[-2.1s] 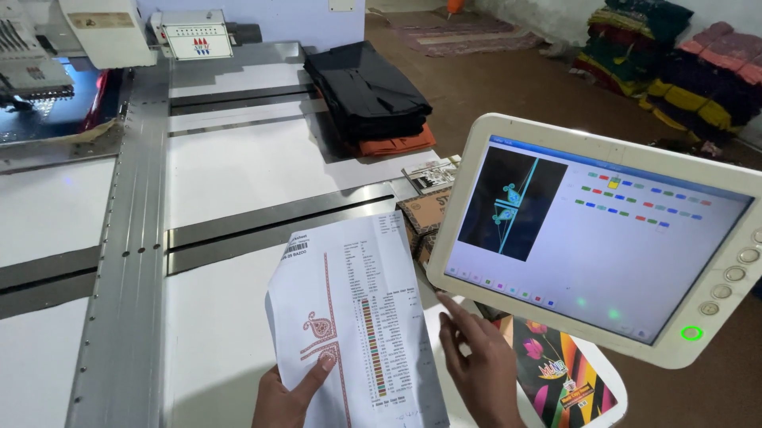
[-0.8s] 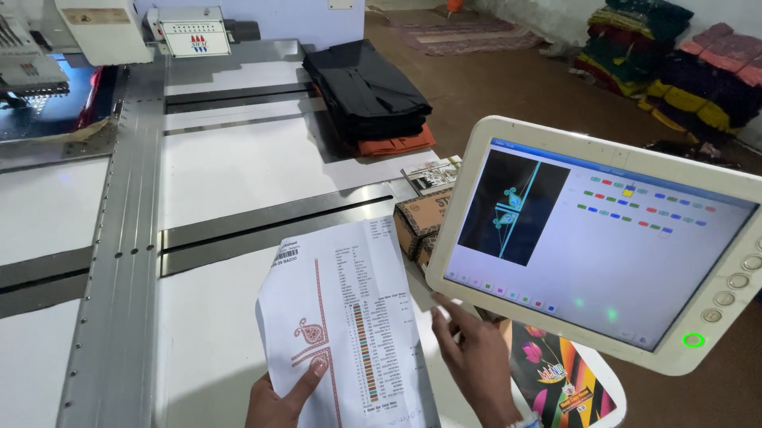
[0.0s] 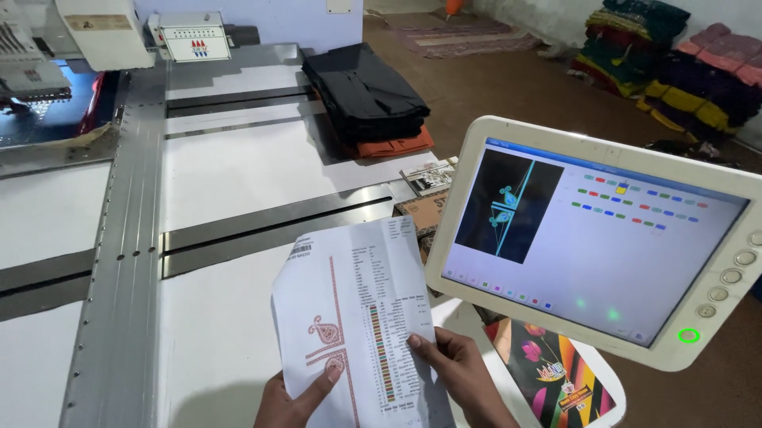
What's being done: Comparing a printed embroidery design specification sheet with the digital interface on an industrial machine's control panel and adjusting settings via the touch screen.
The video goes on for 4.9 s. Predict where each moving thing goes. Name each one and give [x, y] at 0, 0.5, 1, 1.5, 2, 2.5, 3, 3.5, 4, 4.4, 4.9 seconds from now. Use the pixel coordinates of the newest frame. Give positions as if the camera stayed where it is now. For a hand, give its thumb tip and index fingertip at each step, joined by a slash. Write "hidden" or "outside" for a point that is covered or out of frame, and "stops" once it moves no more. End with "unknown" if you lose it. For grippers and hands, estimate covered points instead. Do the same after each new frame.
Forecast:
right hand: [410, 335]/[400, 340] [412, 335]/[402, 339] [450, 333]/[443, 327] [551, 346]/[552, 313] [504, 337]/[494, 330] [419, 343]/[408, 348] [419, 340]/[412, 349] [418, 339]/[410, 343] [437, 333]/[429, 335] [448, 329]/[440, 323] [437, 329]/[428, 328]

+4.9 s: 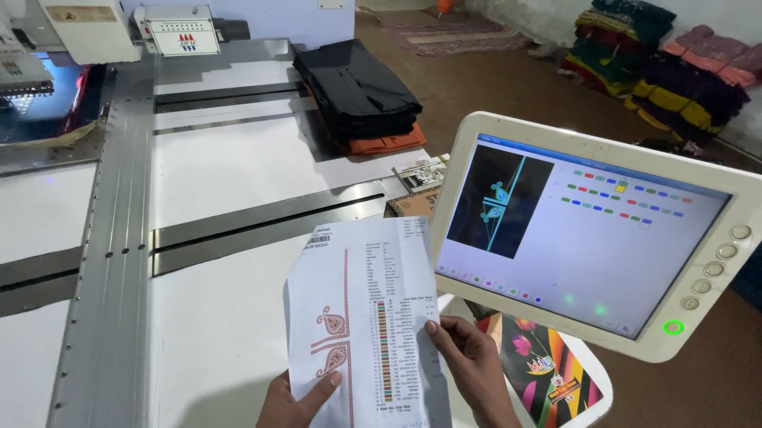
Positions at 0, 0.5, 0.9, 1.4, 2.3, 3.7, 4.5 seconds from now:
printed embroidery design sheet: [366, 327] [376, 334] [377, 334] [375, 336] [374, 333] [368, 329] [342, 321]
left hand: [336, 374]/[334, 367] [344, 380]/[344, 373] [346, 383]/[347, 369] [344, 379]/[345, 362] [346, 377]/[345, 372] [344, 372]/[343, 366] [321, 367]/[320, 364]
right hand: [430, 325]/[421, 324] [429, 322]/[422, 336] [431, 323]/[423, 334] [430, 327]/[421, 336] [419, 332]/[414, 323] [422, 348]/[423, 317] [434, 307]/[444, 270]

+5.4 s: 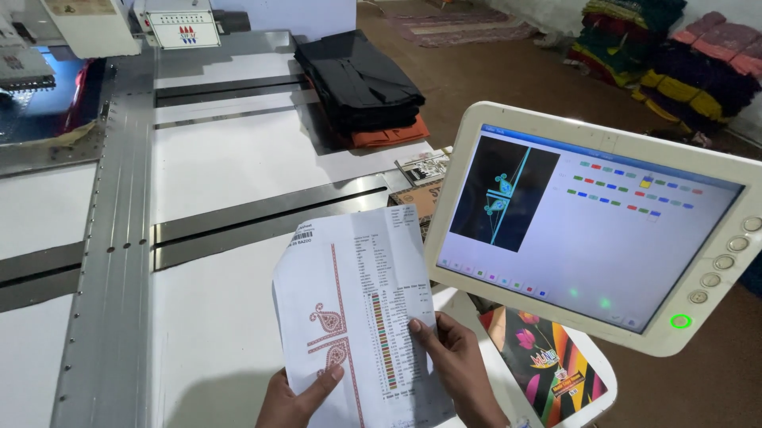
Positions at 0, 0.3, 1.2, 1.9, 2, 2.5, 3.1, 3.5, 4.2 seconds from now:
right hand: [411, 319]/[405, 319] [413, 318]/[405, 315] [537, 331]/[544, 303] [476, 327]/[468, 309] [454, 324]/[443, 310] [436, 321]/[422, 329] [438, 319]/[425, 327] [444, 324]/[459, 290] [386, 352]/[385, 311]

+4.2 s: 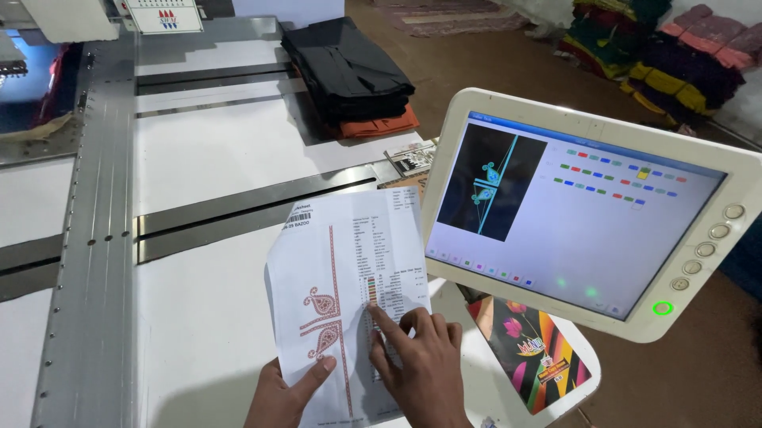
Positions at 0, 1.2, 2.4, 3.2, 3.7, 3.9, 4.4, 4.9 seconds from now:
printed embroidery design sheet: [354, 306] [332, 301] [336, 300] [333, 300] [332, 300] [335, 301] [342, 301] [344, 301]
left hand: [332, 356]/[327, 349] [314, 354]/[307, 349] [317, 353]/[312, 348] [314, 352]/[309, 349] [311, 355]/[307, 348] [314, 356]/[310, 350] [322, 358]/[320, 350] [326, 360]/[323, 351]
right hand: [374, 342]/[373, 302] [429, 315]/[435, 280] [457, 312]/[464, 276] [431, 301]/[434, 263] [420, 297]/[417, 271] [402, 302]/[388, 297] [400, 312]/[393, 316] [400, 311]/[393, 312]

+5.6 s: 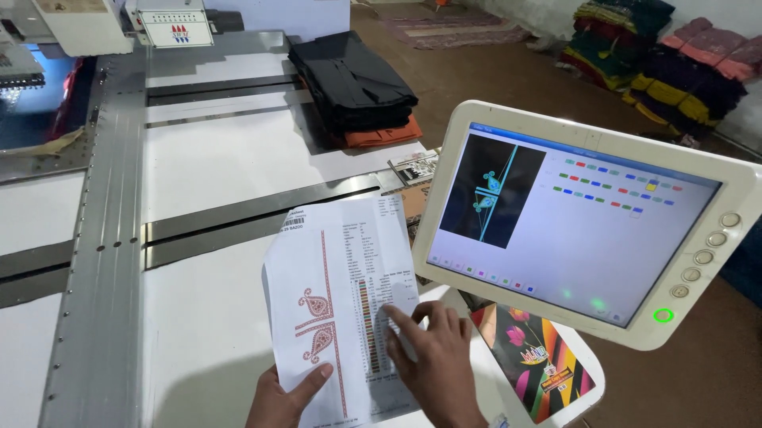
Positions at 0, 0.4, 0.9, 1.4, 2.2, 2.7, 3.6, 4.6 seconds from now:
right hand: [390, 337]/[387, 304] [373, 345]/[370, 312] [389, 344]/[386, 305] [392, 342]/[391, 304] [400, 337]/[400, 301] [367, 348]/[366, 307] [398, 336]/[398, 301] [521, 328]/[533, 296]

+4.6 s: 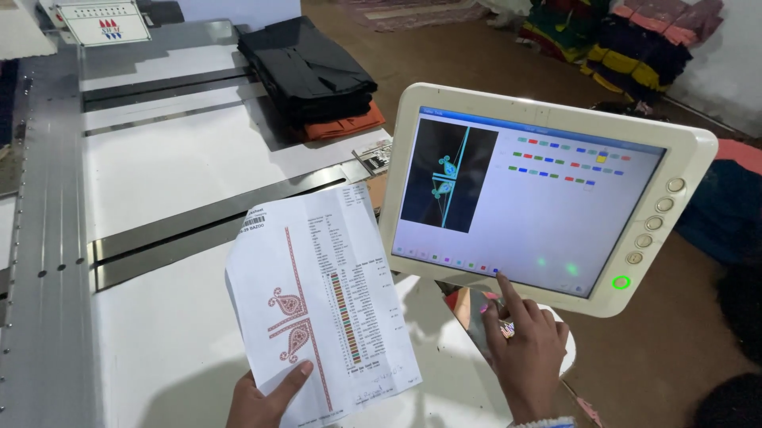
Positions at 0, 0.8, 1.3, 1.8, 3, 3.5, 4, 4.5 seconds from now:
printed embroidery design sheet: [320, 303] [304, 304] [302, 304] [323, 299] [326, 292] [329, 294] [325, 292] [320, 291]
left hand: [309, 363]/[302, 360] [293, 364]/[286, 358] [290, 364]/[284, 361] [308, 362]/[304, 357] stops
right hand: [490, 308]/[500, 276] [406, 299]/[409, 261] [395, 292]/[391, 263] [383, 313]/[377, 307] [341, 346]/[340, 306] [351, 344]/[351, 296] [369, 327]/[370, 291] [424, 328]/[433, 289]

